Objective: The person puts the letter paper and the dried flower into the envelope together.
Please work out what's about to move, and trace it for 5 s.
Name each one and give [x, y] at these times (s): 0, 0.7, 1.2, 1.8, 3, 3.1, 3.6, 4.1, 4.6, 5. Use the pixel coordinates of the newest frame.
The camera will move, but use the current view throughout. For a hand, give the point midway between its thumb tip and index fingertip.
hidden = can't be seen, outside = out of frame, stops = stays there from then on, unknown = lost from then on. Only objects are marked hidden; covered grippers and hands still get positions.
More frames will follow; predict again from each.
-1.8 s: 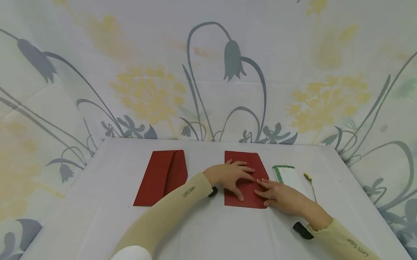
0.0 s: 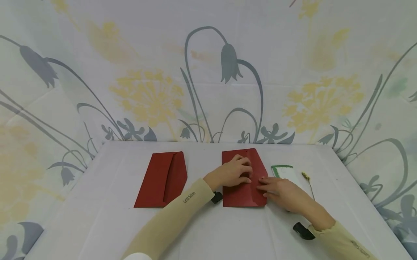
white and green folded letter paper: [290, 181] [290, 181] [290, 181] [291, 189] [292, 189] [293, 189] [294, 184] [288, 175] [275, 175] [267, 180]
right hand: [263, 191] [299, 177] [296, 181] [294, 184] [300, 183] [300, 182] [302, 178] [298, 169] [286, 170] [279, 175]

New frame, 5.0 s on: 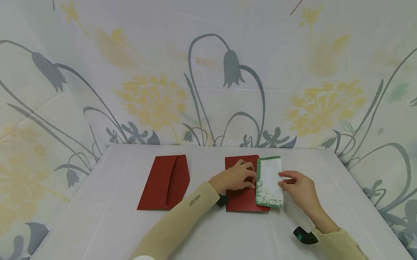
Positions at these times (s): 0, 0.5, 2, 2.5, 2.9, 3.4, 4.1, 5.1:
white and green folded letter paper: [269, 182] [266, 184] [259, 186] [258, 186] [257, 187] [256, 190] [255, 192] hidden
right hand: [281, 178] [275, 179] [263, 180] [260, 181] [259, 181] [257, 181] [255, 183] [264, 180]

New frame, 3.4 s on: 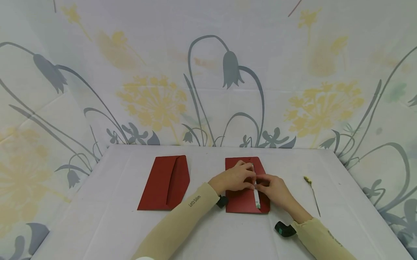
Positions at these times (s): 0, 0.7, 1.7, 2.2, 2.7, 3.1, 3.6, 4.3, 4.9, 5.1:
right hand: [257, 181] [255, 183] [264, 180] [292, 174] [314, 178] [316, 186] [312, 187] stops

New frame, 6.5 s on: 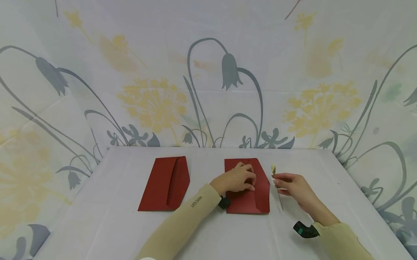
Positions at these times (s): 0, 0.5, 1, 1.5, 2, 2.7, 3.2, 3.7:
dried yellow flower: [276, 180] [261, 177] [256, 178] [253, 180] hidden hidden hidden hidden
right hand: [274, 178] [260, 172] [256, 174] [254, 177] [253, 178] [253, 181] [255, 171] [252, 172]

